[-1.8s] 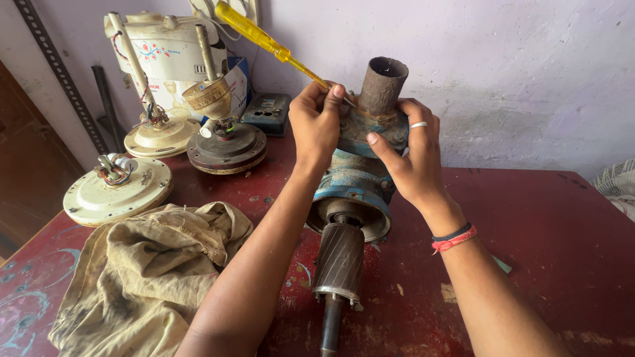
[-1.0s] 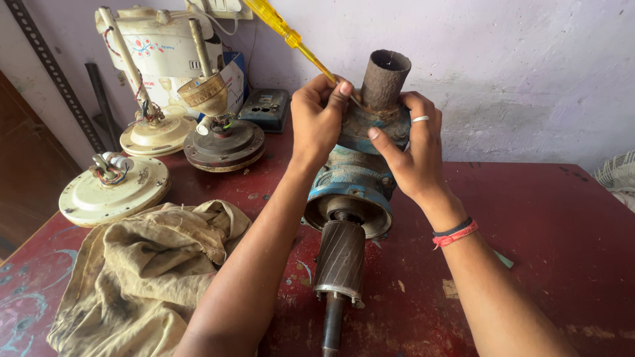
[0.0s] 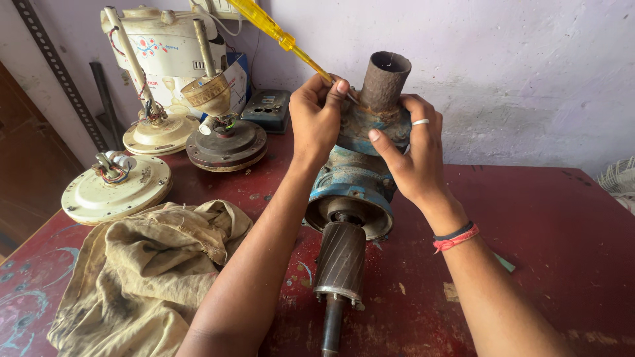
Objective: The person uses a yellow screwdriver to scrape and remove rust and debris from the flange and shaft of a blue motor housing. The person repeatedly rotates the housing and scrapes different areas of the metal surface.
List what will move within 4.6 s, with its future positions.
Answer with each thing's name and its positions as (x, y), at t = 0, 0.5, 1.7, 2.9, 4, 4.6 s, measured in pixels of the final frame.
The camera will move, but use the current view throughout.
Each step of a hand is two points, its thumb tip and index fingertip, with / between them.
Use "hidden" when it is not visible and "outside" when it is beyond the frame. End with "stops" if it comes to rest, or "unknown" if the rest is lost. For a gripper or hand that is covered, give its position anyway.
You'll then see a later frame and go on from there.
yellow screwdriver: (286, 42) (287, 44) (510, 106) (484, 133) stops
left hand: (344, 81)/(347, 87) (348, 81)/(350, 88) (376, 102)/(374, 96) (381, 155)/(367, 80) stops
right hand: (372, 134)/(398, 99) (372, 135)/(397, 99) (427, 94)/(421, 96) (406, 120)/(406, 117) stops

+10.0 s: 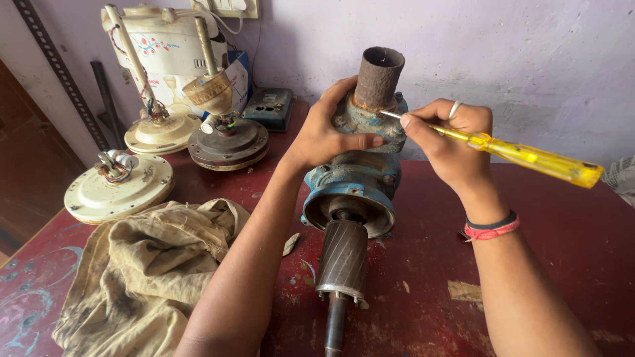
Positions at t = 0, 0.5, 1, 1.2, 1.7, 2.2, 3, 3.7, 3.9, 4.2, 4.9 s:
yellow screwdriver: (490, 146) (474, 158) (439, 169) (440, 166) (463, 153) (462, 145) (443, 153) (465, 149) (450, 155) (468, 145) (469, 143)
right hand: (408, 119)/(407, 123) (407, 113)/(409, 122) (397, 111)/(402, 114) (396, 114)/(401, 118) (404, 109)/(406, 116) (404, 103)/(406, 110) (399, 105)/(401, 113) (406, 108)/(408, 116) (399, 108)/(401, 118) (403, 104)/(406, 113) (404, 103)/(405, 111)

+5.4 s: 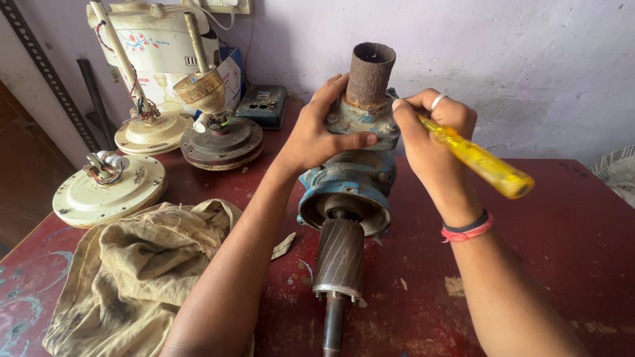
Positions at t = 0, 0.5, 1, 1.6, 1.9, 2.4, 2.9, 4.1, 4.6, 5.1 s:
yellow screwdriver: (456, 144) (471, 135) (485, 148) (491, 129) (491, 127) (490, 129) (490, 122) (495, 129) (492, 125) (484, 130)
right hand: (401, 103)/(403, 112) (390, 123)/(389, 133) (398, 118)/(399, 125) (418, 118)/(417, 123) (414, 116)/(413, 122) (419, 115)/(419, 121) (415, 118)/(414, 122) (415, 115)/(414, 119) (408, 118)/(407, 123) (404, 123)/(402, 127)

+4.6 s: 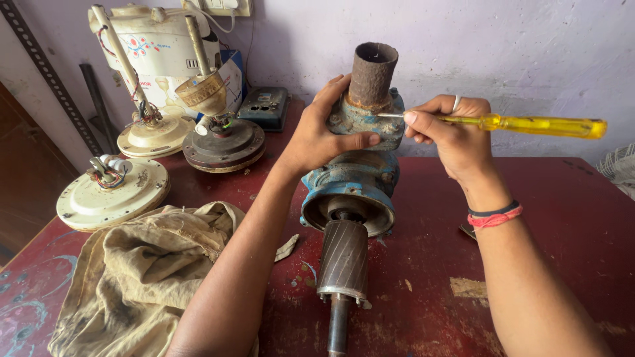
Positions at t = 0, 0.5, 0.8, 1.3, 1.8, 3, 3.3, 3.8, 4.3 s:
yellow screwdriver: (496, 123) (487, 128) (484, 131) (510, 120) (511, 111) (510, 111) (498, 115) (508, 113) (496, 116)
right hand: (411, 116)/(409, 122) (407, 122)/(404, 125) (415, 120)/(412, 122) (425, 111)/(424, 116) stops

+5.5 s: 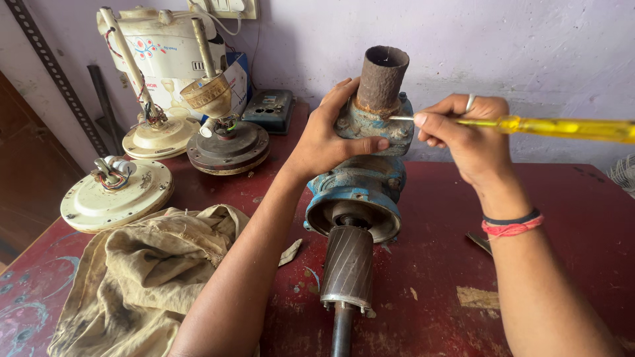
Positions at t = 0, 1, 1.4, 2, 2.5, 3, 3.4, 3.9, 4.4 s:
yellow screwdriver: (516, 125) (509, 131) (504, 130) (512, 132) (511, 131) (451, 169) (460, 154) (462, 164) (456, 158)
right hand: (420, 117)/(419, 121) (425, 117)/(425, 120) (425, 117)/(424, 120) (428, 115)/(427, 118) (427, 117)/(427, 121) (405, 111)/(406, 116) (412, 105)/(412, 113) stops

